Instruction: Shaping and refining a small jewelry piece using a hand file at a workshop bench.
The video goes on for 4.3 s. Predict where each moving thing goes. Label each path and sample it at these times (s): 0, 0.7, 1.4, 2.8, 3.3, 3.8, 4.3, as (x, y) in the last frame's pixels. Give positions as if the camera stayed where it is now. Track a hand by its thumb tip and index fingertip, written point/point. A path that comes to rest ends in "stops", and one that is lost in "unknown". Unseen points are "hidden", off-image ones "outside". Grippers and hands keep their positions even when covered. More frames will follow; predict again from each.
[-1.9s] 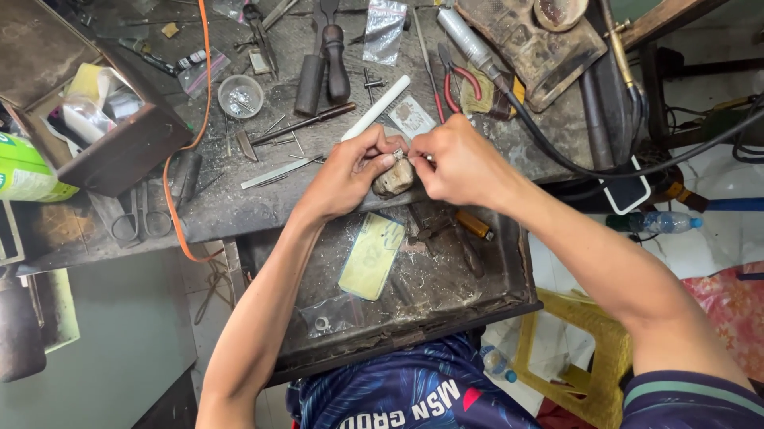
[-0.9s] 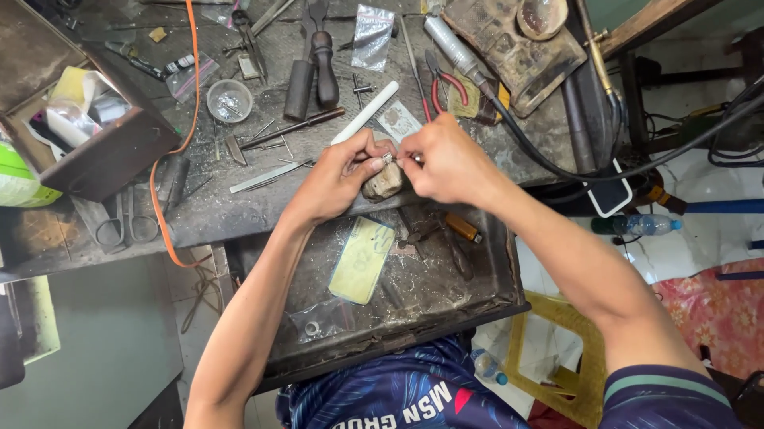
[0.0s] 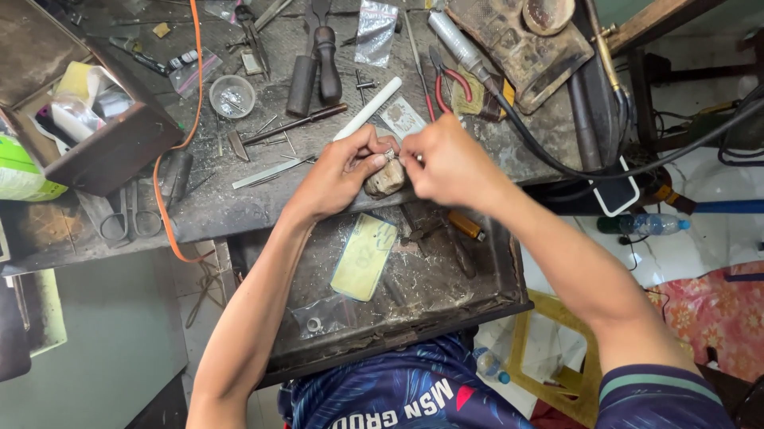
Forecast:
thin metal hand file: (415, 157) (398, 152) (429, 163) (423, 167) stops
right hand: (405, 166)/(415, 176) (407, 167)/(420, 173) (421, 164)/(413, 163) (414, 164)/(398, 160) (412, 165)/(399, 161) (410, 165)/(398, 160) (409, 163)/(404, 169)

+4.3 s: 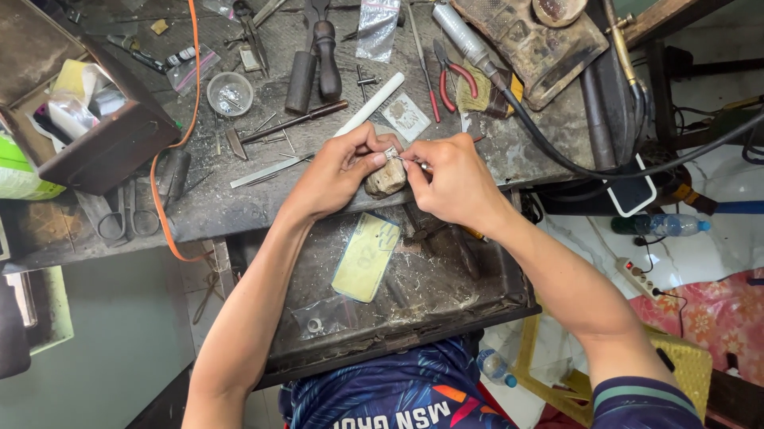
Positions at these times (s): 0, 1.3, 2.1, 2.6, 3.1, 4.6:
thin metal hand file: (419, 164) (405, 158) (417, 157) (419, 155) (408, 157) (424, 164)
left hand: (386, 156)/(382, 153) (386, 156)/(382, 153) (381, 156)/(378, 155) (384, 155)/(379, 156) (380, 157)/(374, 158) (382, 151)/(393, 137)
right hand: (410, 162)/(405, 168) (409, 162)/(419, 179) (410, 155)/(420, 171) (407, 159)/(420, 172) (411, 164)/(424, 175) (412, 164)/(398, 154)

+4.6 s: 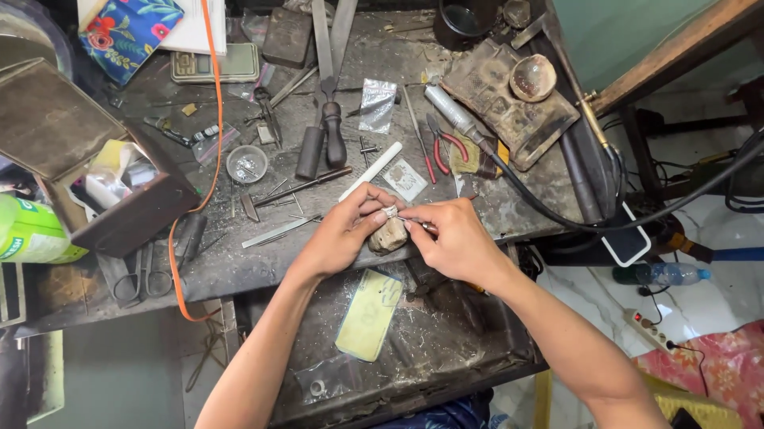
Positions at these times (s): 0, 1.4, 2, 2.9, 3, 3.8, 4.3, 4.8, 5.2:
thin metal hand file: (423, 224) (417, 223) (408, 220) (400, 217) (403, 218) (423, 224) stops
left hand: (384, 213)/(393, 200) (387, 216)/(382, 216) (386, 217)/(383, 218) (386, 218)/(383, 217) (386, 218)/(383, 217) (386, 214)/(390, 209) stops
right hand: (411, 224)/(398, 215) (409, 222)/(406, 228) (408, 225)/(416, 238) (410, 232)/(418, 244) (407, 226)/(417, 238) (414, 222)/(407, 224) (416, 225)/(403, 216) stops

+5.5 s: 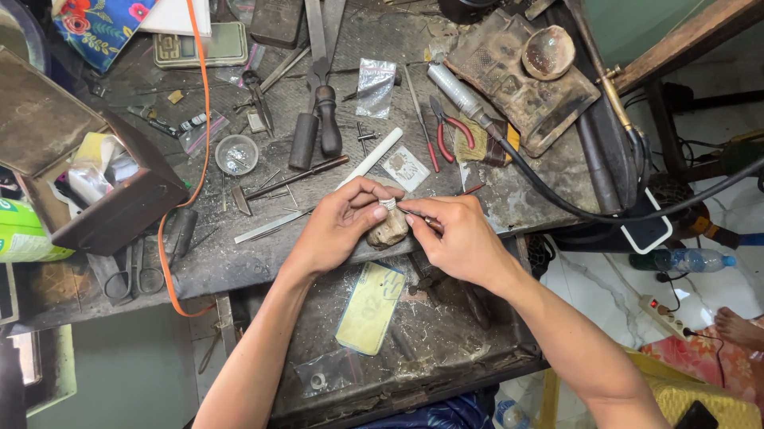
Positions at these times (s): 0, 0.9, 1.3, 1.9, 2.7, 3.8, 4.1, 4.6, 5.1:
thin metal hand file: (424, 218) (424, 216) (424, 215) (423, 215) (419, 213) (414, 214) (400, 208) (402, 208) (406, 212)
left hand: (386, 210)/(392, 195) (383, 209)/(391, 195) (384, 210)/(389, 198) (384, 210)/(383, 204) stops
right hand: (413, 218)/(399, 209) (415, 215)/(399, 209) (412, 213)/(398, 208) (412, 214)/(398, 209) (410, 212)/(393, 209) (406, 217)/(414, 235) stops

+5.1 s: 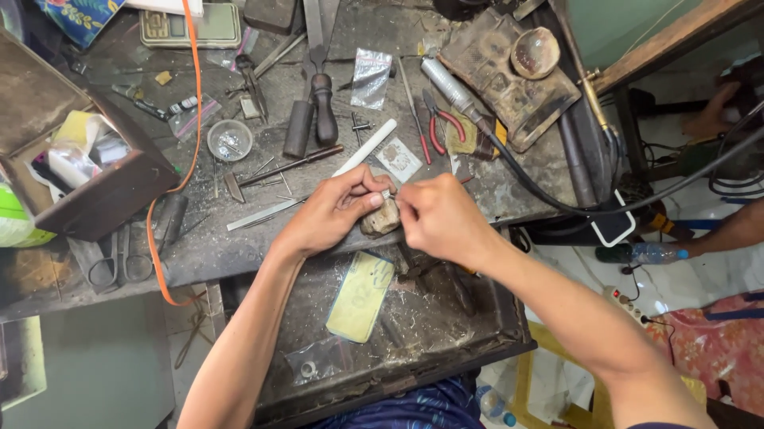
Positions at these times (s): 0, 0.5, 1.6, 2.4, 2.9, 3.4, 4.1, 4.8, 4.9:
thin metal hand file: (403, 200) (410, 202) (404, 198) (409, 203) (420, 210) (418, 209) (417, 206) (398, 195) (409, 197)
right hand: (404, 205)/(414, 221) (404, 204)/(409, 222) (403, 205)/(412, 224) (404, 196)/(416, 216) (412, 205)/(397, 200) (408, 205)/(392, 198) (406, 201)/(391, 197) (403, 201)/(407, 215) (403, 198)/(411, 212)

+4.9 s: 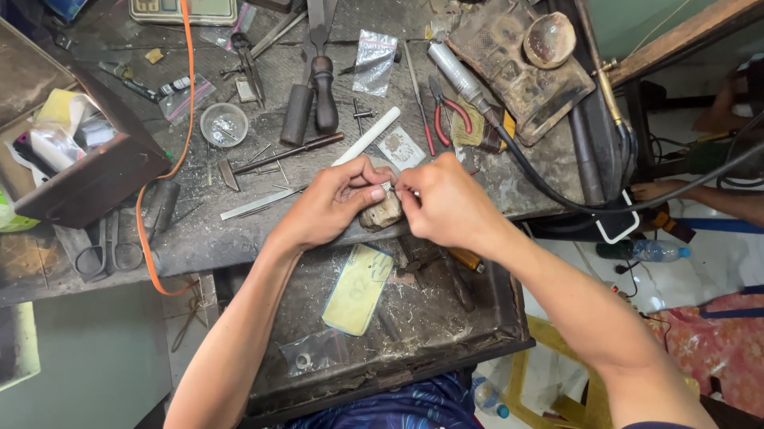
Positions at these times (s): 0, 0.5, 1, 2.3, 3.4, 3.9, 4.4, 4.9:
right hand: (404, 193)/(412, 208) (405, 194)/(414, 208) (406, 198)/(411, 213) (402, 200)/(411, 207) (405, 202)/(416, 218) (406, 196)/(412, 208) (411, 194)/(404, 195) (409, 202)/(395, 192)

